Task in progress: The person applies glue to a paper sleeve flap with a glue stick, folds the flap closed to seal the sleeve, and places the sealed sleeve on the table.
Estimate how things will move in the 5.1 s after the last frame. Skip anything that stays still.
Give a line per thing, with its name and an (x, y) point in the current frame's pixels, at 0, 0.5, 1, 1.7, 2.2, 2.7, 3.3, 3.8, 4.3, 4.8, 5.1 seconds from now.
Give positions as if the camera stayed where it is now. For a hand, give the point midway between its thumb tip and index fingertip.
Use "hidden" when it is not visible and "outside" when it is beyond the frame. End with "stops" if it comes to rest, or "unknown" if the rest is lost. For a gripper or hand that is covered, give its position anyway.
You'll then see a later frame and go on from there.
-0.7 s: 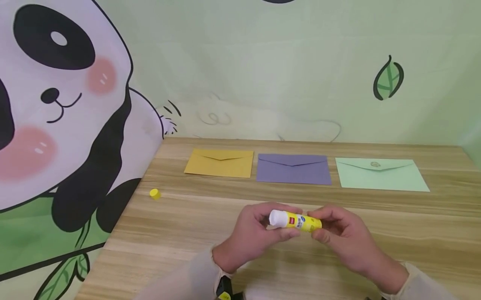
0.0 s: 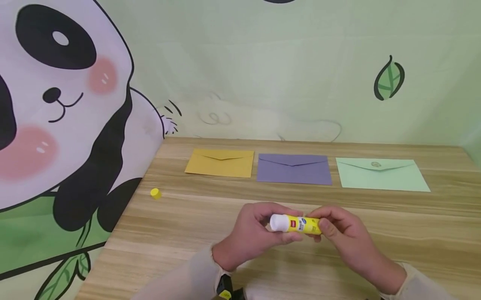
small yellow glue cap: (156, 193) (156, 193) (156, 193) (156, 193) (156, 193) (158, 192) (159, 191) (158, 193) (181, 192) (215, 201) (243, 220)
left hand: (292, 220) (291, 218) (291, 220) (288, 225) (266, 211) (196, 179) (169, 183) (167, 189) (186, 187) (217, 197) (243, 215)
right hand: (305, 215) (301, 220) (298, 217) (293, 229) (289, 227) (295, 228) (296, 228) (297, 228) (298, 227) (301, 224) (299, 227)

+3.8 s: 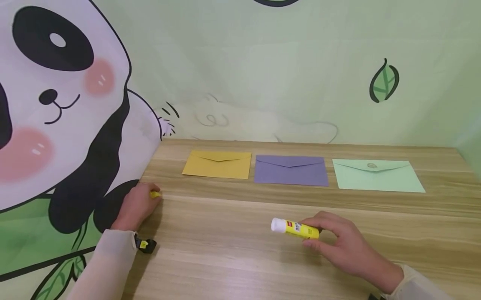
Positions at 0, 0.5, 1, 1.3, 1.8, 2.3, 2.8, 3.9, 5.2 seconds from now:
yellow and white glue stick: (295, 229) (296, 229) (300, 227) (297, 230) (292, 238) (293, 240) (295, 247) (298, 260) (294, 265)
small yellow glue cap: (155, 195) (178, 194) (211, 202) (239, 221) (259, 235) (262, 239) (264, 245) (269, 259) (269, 261)
left hand: (164, 190) (183, 189) (215, 198) (240, 216) (260, 230) (262, 235) (264, 241) (268, 256) (269, 256)
right hand: (294, 229) (294, 228) (297, 225) (295, 229) (291, 235) (292, 237) (291, 242) (287, 255) (282, 257)

